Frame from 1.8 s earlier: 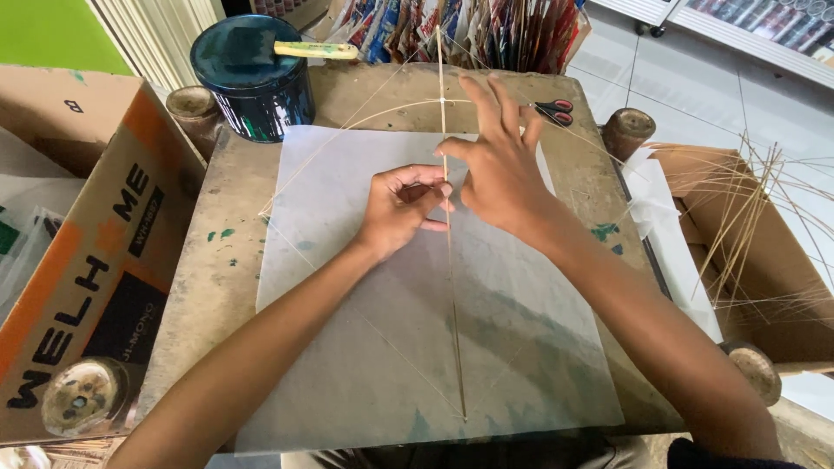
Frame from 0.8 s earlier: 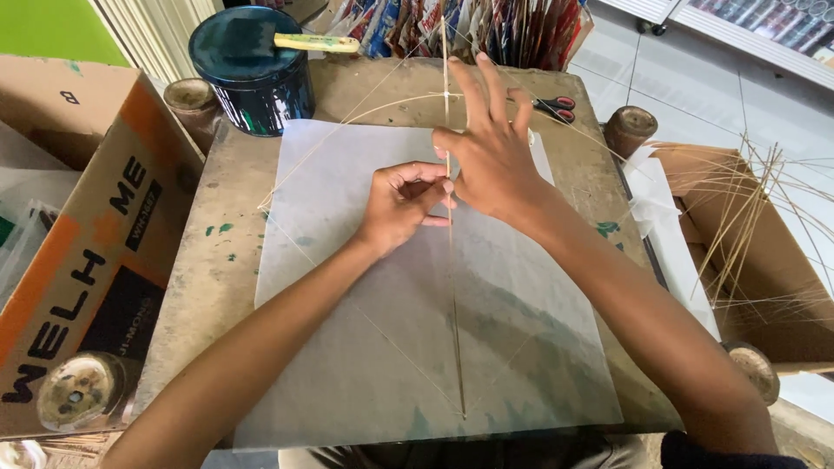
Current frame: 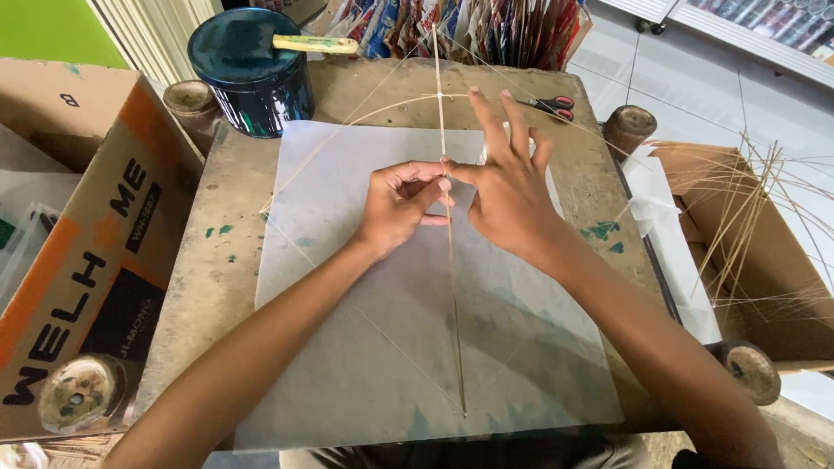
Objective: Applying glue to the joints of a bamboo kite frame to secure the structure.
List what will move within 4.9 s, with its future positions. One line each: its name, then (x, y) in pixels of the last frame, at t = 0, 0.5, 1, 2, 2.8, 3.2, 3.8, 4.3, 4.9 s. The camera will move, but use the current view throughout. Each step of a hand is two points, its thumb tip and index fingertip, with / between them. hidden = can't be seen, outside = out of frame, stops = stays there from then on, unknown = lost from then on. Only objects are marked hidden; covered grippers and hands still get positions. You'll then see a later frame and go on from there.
bamboo kite frame: (448, 206) (448, 205) (448, 206) (459, 190) (460, 180) (456, 175) stops
white glue jar with red label: hidden hidden hidden (515, 160) (512, 158) (510, 174) (498, 197) stops
left hand: (450, 182)/(454, 171) (447, 182)/(448, 171) (448, 182)/(449, 174) (462, 170)/(459, 162) (467, 208)/(466, 197) stops
right hand: (482, 186)/(437, 169) (484, 180)/(439, 137) (481, 152)/(440, 108) (466, 234)/(522, 169) (491, 169)/(553, 112) (482, 196)/(537, 152) (469, 213)/(501, 207) (479, 216)/(495, 207) (472, 217)/(487, 207)

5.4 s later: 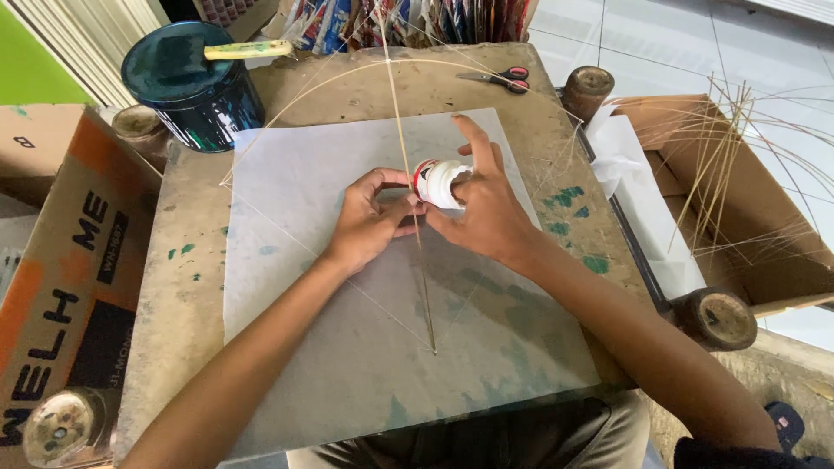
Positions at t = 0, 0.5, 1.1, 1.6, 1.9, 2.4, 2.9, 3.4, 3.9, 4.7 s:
white glue jar with red label: (442, 184) (445, 179) (460, 126) stops
right hand: (433, 206)/(447, 195) (433, 200)/(445, 185) (451, 142)/(463, 108) (434, 183)/(417, 157) (434, 176)/(408, 154) (435, 166)/(404, 147) (434, 141)/(396, 105) (440, 176)/(402, 159) (431, 152)/(393, 120) (447, 194)/(408, 179)

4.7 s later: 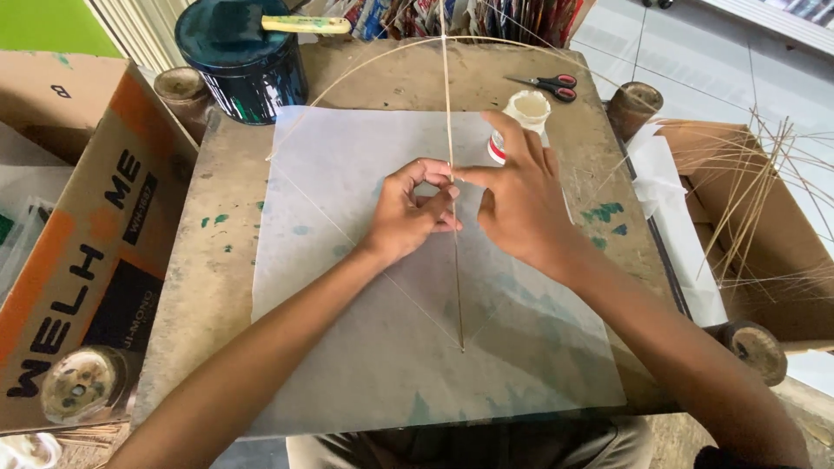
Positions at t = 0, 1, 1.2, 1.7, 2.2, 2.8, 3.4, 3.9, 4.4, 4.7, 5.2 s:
bamboo kite frame: (451, 151) (456, 149) (459, 154) (467, 136) (462, 131) (460, 133) (461, 129) (463, 129) (464, 130) (462, 127) (467, 133)
left hand: (455, 190)/(454, 173) (459, 184)/(460, 172) (459, 192)/(463, 180) (469, 218)/(468, 197) (465, 213)/(465, 196) (463, 212)/(463, 196) (462, 212)/(462, 196) (462, 209)/(464, 199) (462, 210)/(464, 198) (463, 212)/(463, 193) (467, 210)/(468, 199)
right hand: (495, 196)/(456, 176) (464, 157)/(491, 103) (464, 165)/(493, 111) (512, 168)/(483, 133) (510, 182)/(468, 142) (504, 189)/(465, 151) (504, 192)/(465, 172) (504, 203)/(460, 173) (499, 160)/(458, 112) (510, 200)/(479, 171) (503, 141)/(537, 85)

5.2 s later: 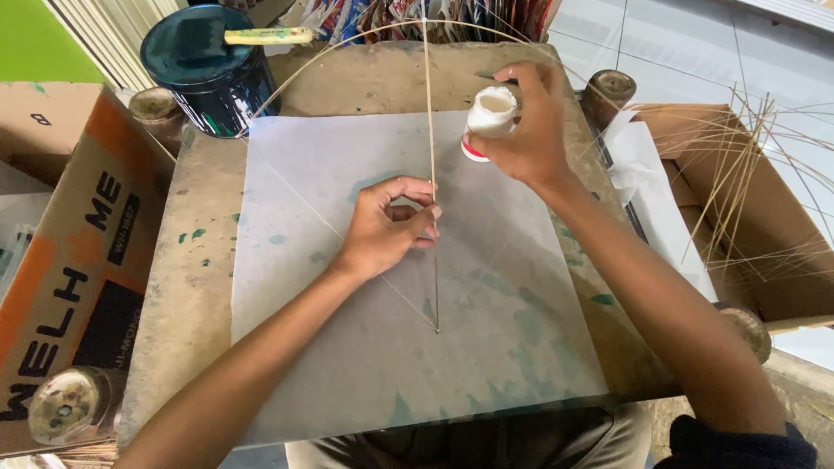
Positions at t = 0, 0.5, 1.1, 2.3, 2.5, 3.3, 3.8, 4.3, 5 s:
bamboo kite frame: (431, 133) (428, 132) (428, 133) (432, 134) (431, 134) (432, 133) (434, 137) (435, 134) (442, 113)
white glue jar with red label: (487, 125) (473, 181) (465, 189) (464, 197) (464, 197) (472, 184) (483, 144) stops
right hand: (469, 138)/(496, 80) (457, 195)/(490, 170) (449, 205)/(474, 200) (457, 222)/(473, 214) (458, 220)/(476, 215) (463, 202)/(466, 183) (480, 157)/(493, 121) (444, 200)/(463, 140) (445, 184)/(477, 131)

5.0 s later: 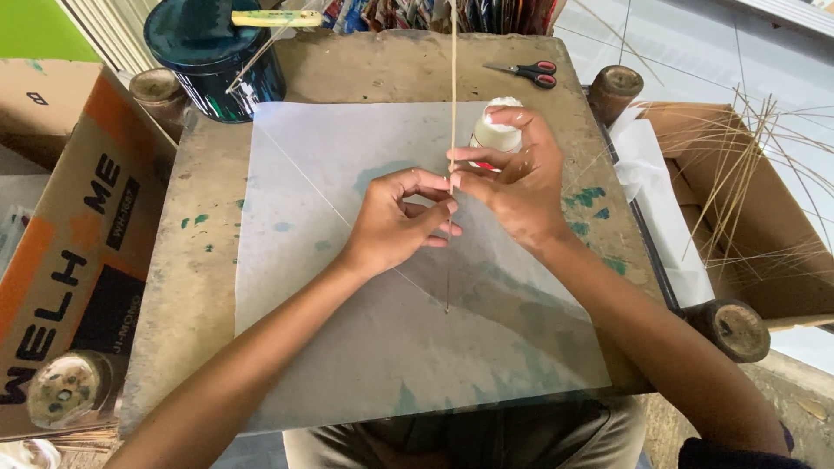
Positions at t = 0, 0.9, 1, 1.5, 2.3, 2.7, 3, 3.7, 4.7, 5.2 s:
bamboo kite frame: (453, 102) (455, 93) (453, 94) (449, 95) (452, 93) (450, 94) (453, 93) (450, 92) (455, 87) (470, 76)
left hand: (453, 207)/(454, 190) (452, 220)/(455, 193) (452, 220)/(454, 192) (449, 217)/(451, 191) (449, 219)/(452, 195) (448, 218)/(451, 194) (448, 217)/(451, 193) (448, 217)/(452, 193) (447, 207)/(423, 179) (454, 221)/(439, 198)
right hand: (454, 175)/(488, 121) (482, 189)/(458, 159) (482, 189)/(457, 159) (487, 167)/(454, 128) (490, 166)/(456, 128) (491, 181)/(451, 160) (488, 169)/(453, 125) (486, 175)/(454, 144) (454, 191)/(475, 136) (469, 179)/(473, 152)

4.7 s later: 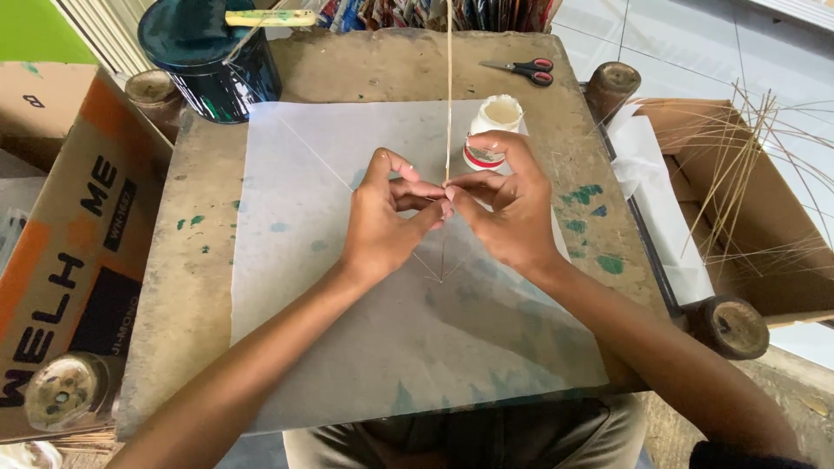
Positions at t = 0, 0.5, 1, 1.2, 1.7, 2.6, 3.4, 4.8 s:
bamboo kite frame: (450, 85) (465, 73) (442, 73) (458, 72) (446, 72) (459, 69) stops
left hand: (444, 206)/(419, 178) (450, 219)/(435, 197) (445, 217)/(429, 195) (443, 216)/(429, 195) (444, 215)/(428, 195) (444, 215)/(422, 198) stops
right hand: (450, 190)/(470, 134) (465, 177)/(468, 150) (469, 188)/(451, 157) (479, 183)/(460, 155) (486, 183)/(448, 161) (509, 176)/(458, 148) (496, 170)/(461, 169) (498, 191)/(448, 148)

